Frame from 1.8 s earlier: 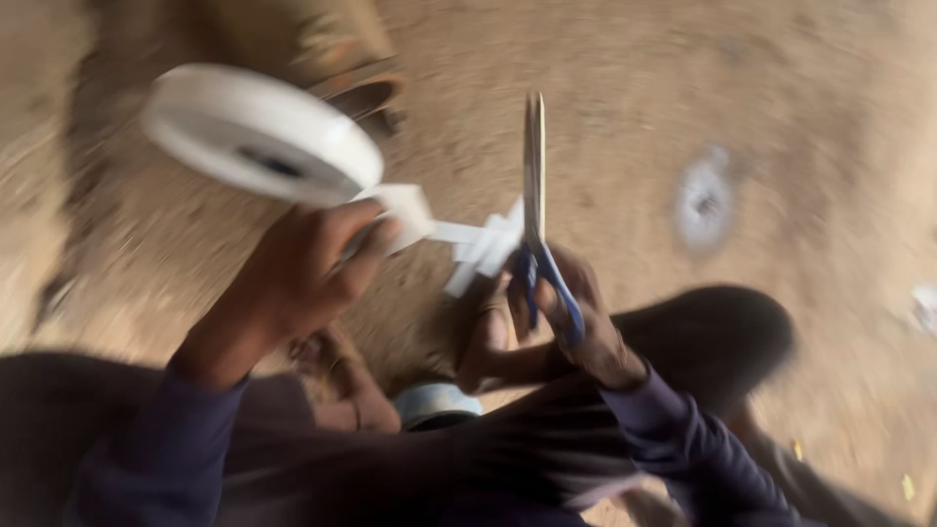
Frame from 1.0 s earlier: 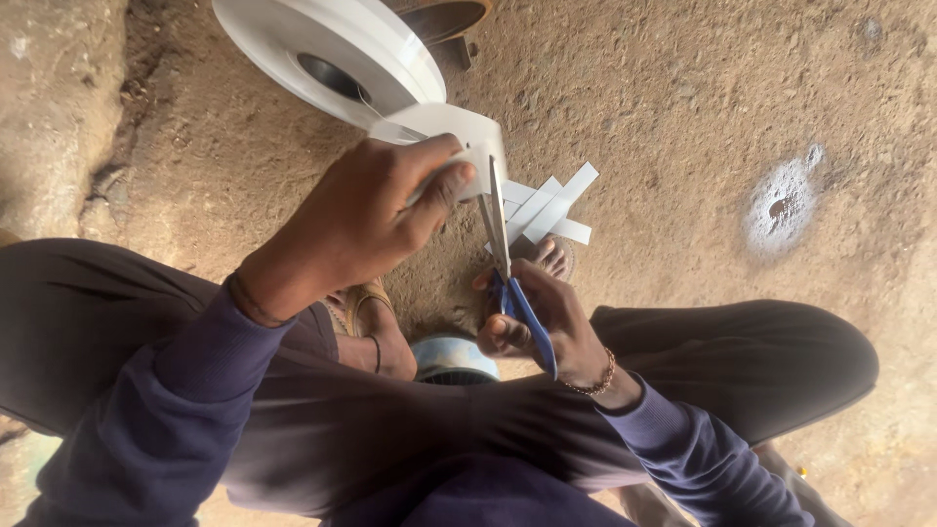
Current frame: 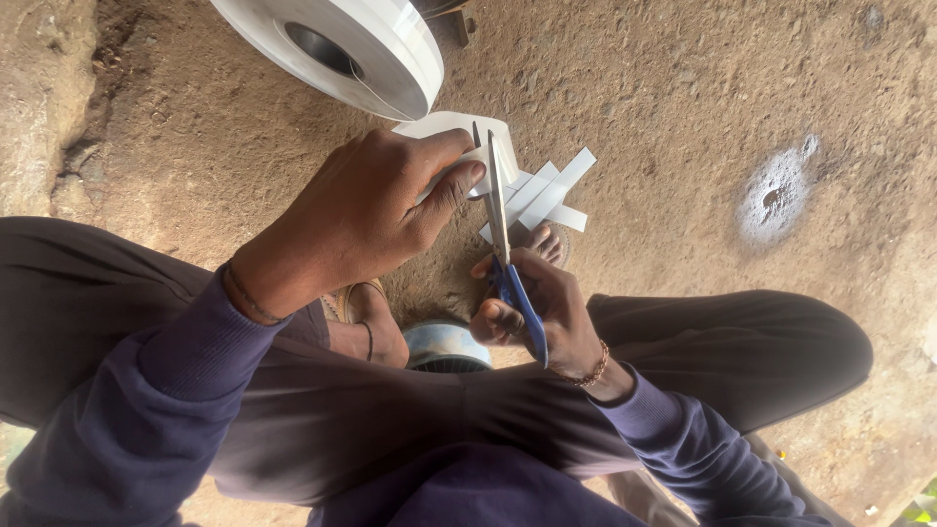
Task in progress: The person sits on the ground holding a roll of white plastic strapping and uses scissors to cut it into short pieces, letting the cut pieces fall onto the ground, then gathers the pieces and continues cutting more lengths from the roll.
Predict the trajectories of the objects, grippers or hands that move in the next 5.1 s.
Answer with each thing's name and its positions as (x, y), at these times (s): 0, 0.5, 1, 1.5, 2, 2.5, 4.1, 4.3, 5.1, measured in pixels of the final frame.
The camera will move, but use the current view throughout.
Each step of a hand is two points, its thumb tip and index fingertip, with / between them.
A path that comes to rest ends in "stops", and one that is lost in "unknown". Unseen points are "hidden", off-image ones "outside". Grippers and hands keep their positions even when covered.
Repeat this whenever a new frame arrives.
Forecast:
blue-handled scissors: (504, 263) (505, 264) (503, 265) (504, 266) (508, 218) (533, 256) (545, 250) stops
white plastic measuring strip: (473, 164) (473, 166) (472, 168) (473, 173) (464, 153) (514, 161) (364, 60) (347, 37) (355, 6)
left hand: (481, 175)/(461, 177) (478, 176)/(465, 175) (477, 178)/(467, 177) (477, 183)/(470, 184) (475, 149)/(460, 166) (518, 157)/(500, 168) (399, 23)/(391, 43) outside outside
right hand: (487, 313)/(478, 276) (487, 312)/(480, 277) (488, 312)/(480, 278) (488, 312)/(482, 282) (513, 249)/(520, 217) (540, 267)/(544, 227) (386, 151)/(396, 109) (375, 148)/(382, 101) (375, 105)/(403, 65)

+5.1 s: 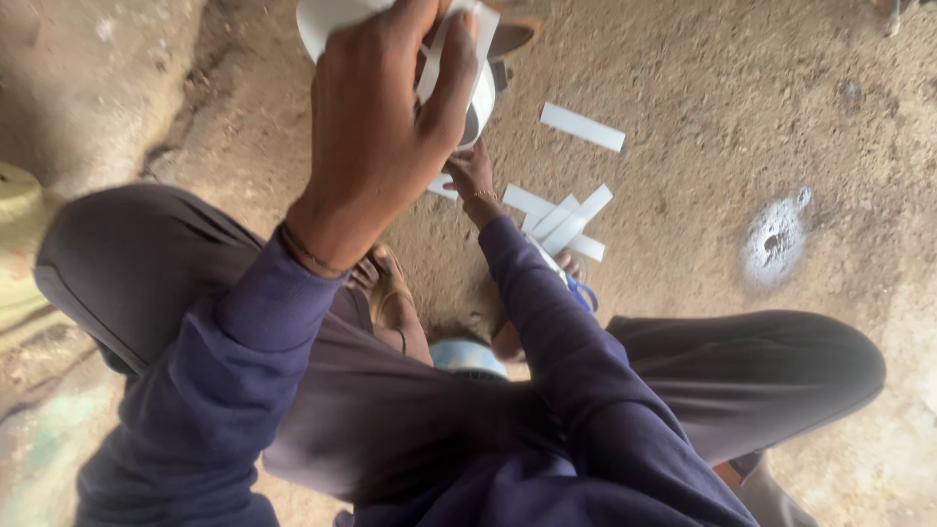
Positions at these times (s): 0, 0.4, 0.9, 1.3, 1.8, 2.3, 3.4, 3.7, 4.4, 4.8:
white plastic measuring strip: (457, 51) (432, 97) (416, 113) (428, 107) (446, 98) (466, 87) (472, 88) (468, 89) (472, 121) (499, 198)
left hand: (467, 22)/(452, 39) (440, 35)/(430, 39) (425, 38)/(414, 42) unknown
right hand: (421, 140)/(447, 108) (427, 133)/(448, 120) (424, 182)/(431, 156) (598, 193)/(597, 183) (777, 205)/(782, 190) (753, 194)/(747, 190) (436, 100)/(432, 91) (434, 118)/(456, 101) (741, 165)/(739, 134) (634, 210)/(628, 176)

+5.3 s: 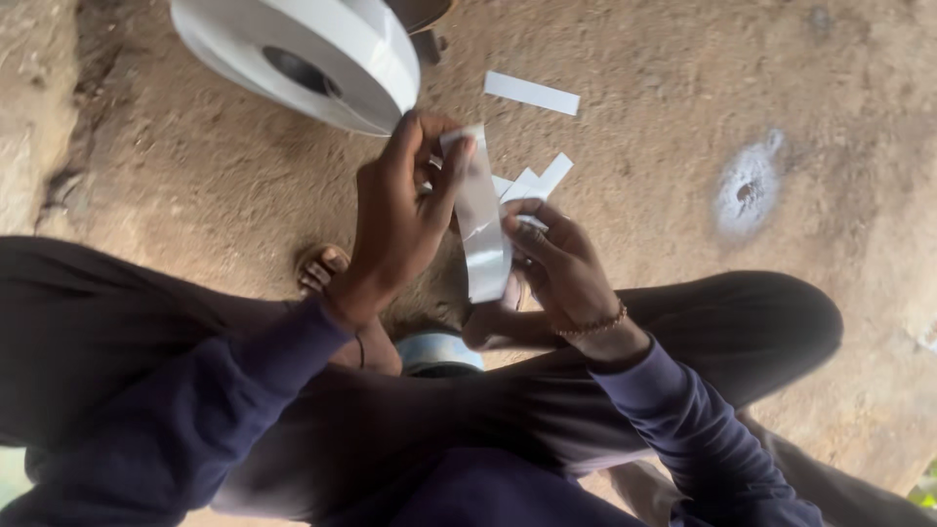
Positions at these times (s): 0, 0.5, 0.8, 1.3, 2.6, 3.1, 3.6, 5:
white plastic measuring strip: (480, 217) (500, 204) (452, 209) (442, 192) (446, 180) (448, 181) (437, 195) (415, 228)
left hand: (467, 148)/(464, 140) (479, 207)/(471, 210) (457, 181)/(479, 175) (450, 174)/(466, 135) (458, 182)/(480, 147) (459, 184)/(481, 147) (422, 153)/(461, 137) (405, 145)/(448, 148)
right hand: (516, 218)/(500, 212) (508, 232)/(503, 203) (486, 249)/(472, 230) (482, 251)/(463, 252) (480, 259)/(458, 257) (481, 259)/(458, 256) (470, 271)/(453, 277) (430, 321)/(436, 336)

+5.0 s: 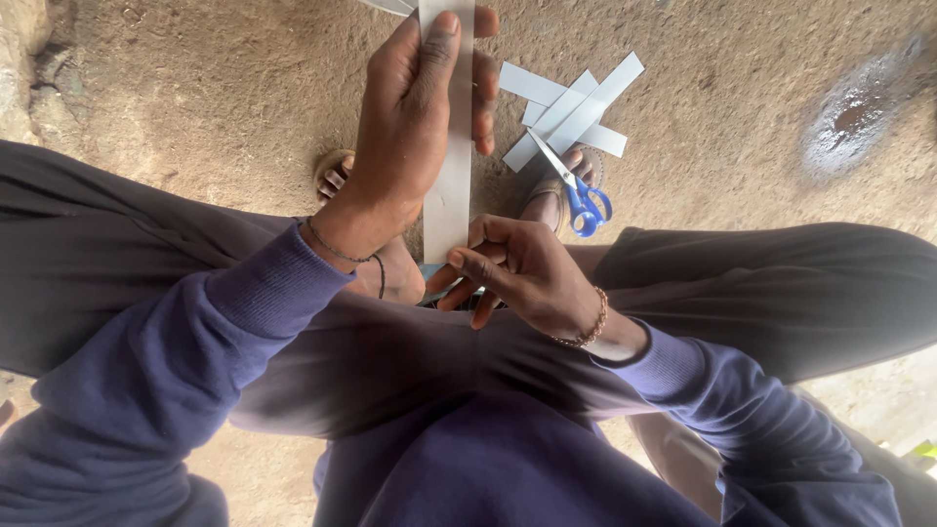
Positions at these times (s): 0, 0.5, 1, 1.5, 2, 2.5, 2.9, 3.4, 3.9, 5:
blue-handled scissors: (570, 180) (570, 180) (570, 180) (570, 180) (570, 180) (571, 184) (579, 172) (419, 191) (344, 125) (412, 112)
white plastic measuring strip: (449, 139) (452, 143) (456, 144) (450, 144) (416, 215) (406, 224) (400, 216) (280, 144) (257, 159) (451, 45)
left hand: (444, 21)/(500, 30) (449, 25)/(503, 32) (447, 19)/(499, 26) (434, 9)/(485, 31) (505, 80)/(515, 120) (533, 93)/(535, 130) (540, 88)/(547, 116) (445, 25)/(447, 79) (424, 19)/(429, 70) (455, 65)/(478, 87)
right hand: (460, 251)/(466, 268) (461, 253)/(459, 264) (467, 251)/(459, 262) (458, 259)/(458, 271) (584, 174)/(587, 154) (568, 225)/(588, 175) (570, 192)/(606, 175) (617, 199)/(588, 149) (525, 236)/(506, 182) (514, 237)/(506, 184)

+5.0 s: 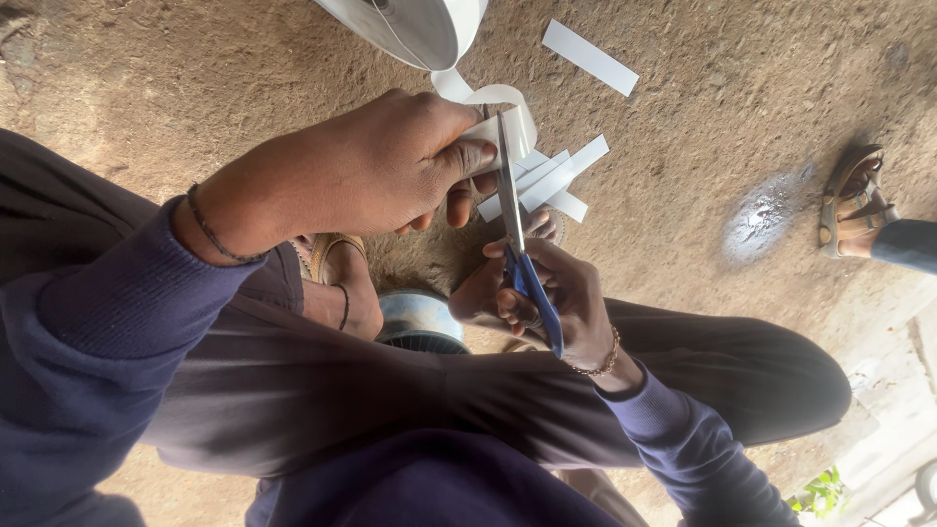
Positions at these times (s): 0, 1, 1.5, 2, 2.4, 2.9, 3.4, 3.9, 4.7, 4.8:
blue-handled scissors: (520, 256) (518, 254) (530, 258) (529, 256) (527, 257) (537, 209) (585, 201) (552, 240) (579, 272) (579, 272)
white plastic measuring strip: (480, 135) (481, 138) (304, 248) (315, 255) (316, 254) (313, 256) (475, 130) (506, 194) (483, 81) (487, 47)
short white plastic strip: hidden hidden hidden hidden hidden hidden hidden (515, 177) (565, 221) (565, 221)
left hand: (484, 155)/(495, 172) (491, 162)/(492, 185) (506, 181)/(496, 210) (519, 206)/(497, 245) (525, 198)/(498, 241) (504, 182)/(493, 218) (484, 139)/(495, 109) (546, 139)/(556, 112) (512, 18)/(534, 3) outside
right hand: (501, 306)/(494, 250) (498, 299)/(494, 252) (539, 322)/(498, 251) (522, 325)/(502, 256) (518, 313)/(502, 257) (510, 242)/(529, 200) (565, 232)/(587, 196) (525, 264)/(528, 241) (545, 180)/(558, 165) (544, 170)/(564, 147)

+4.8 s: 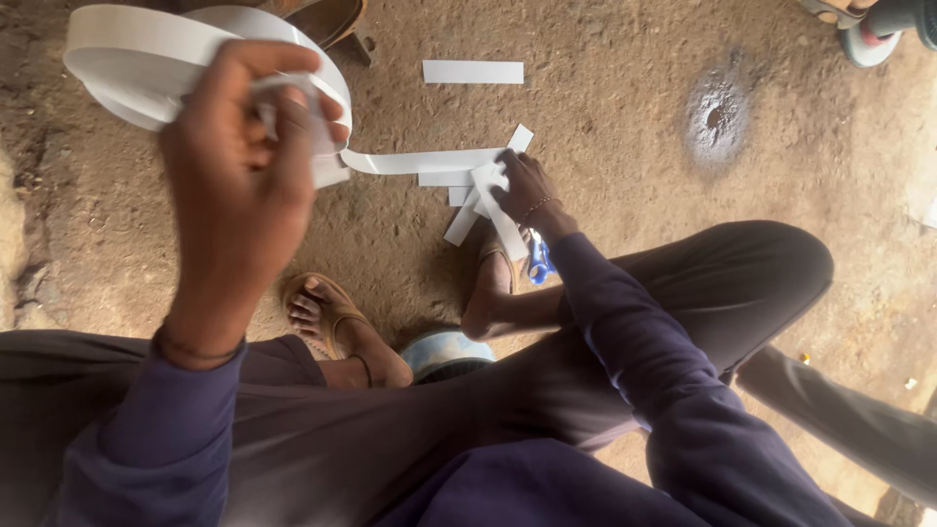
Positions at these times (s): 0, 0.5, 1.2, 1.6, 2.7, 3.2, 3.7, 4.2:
roll of white plastic strapping: (190, 73) (190, 73) (201, 83) (171, 67) (218, 85) stops
white plastic measuring strip: (315, 139) (226, 260) (238, 259) (288, 276) (399, 327) (339, 312) (179, 213) hidden
left hand: (295, 94)/(311, 84) (143, 60)/(188, 77) (204, 62)/(238, 88) (341, 126)/(295, 105) (347, 144)/(371, 157) (234, 111)/(247, 100) outside (268, 182)/(261, 168)
right hand: (487, 183)/(492, 156) (335, 144)/(350, 73) (349, 85)/(359, 78) outside (406, 201)/(373, 130) (594, 233)/(581, 228) (517, 202)/(498, 176) (868, 116)/(845, 68)

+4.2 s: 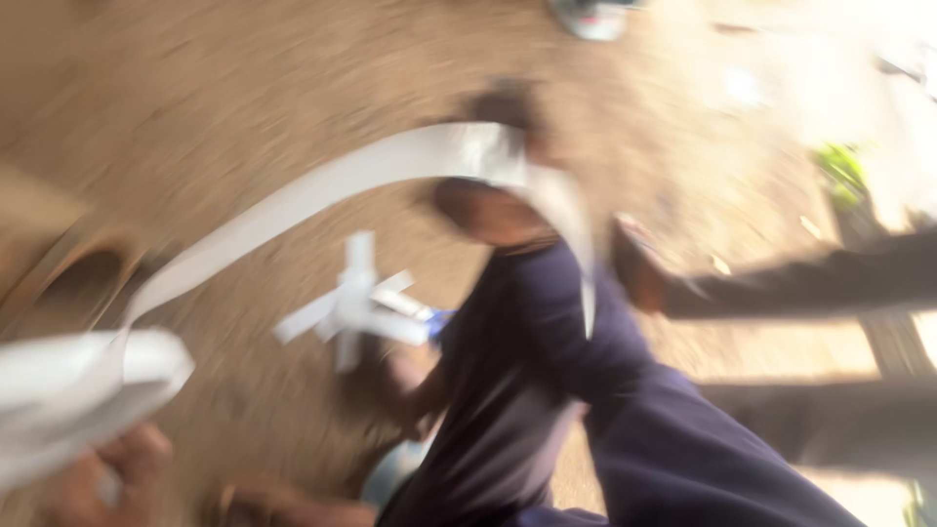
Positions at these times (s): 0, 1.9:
right hand: (482, 172)/(437, 155) (261, 375)/(250, 368)

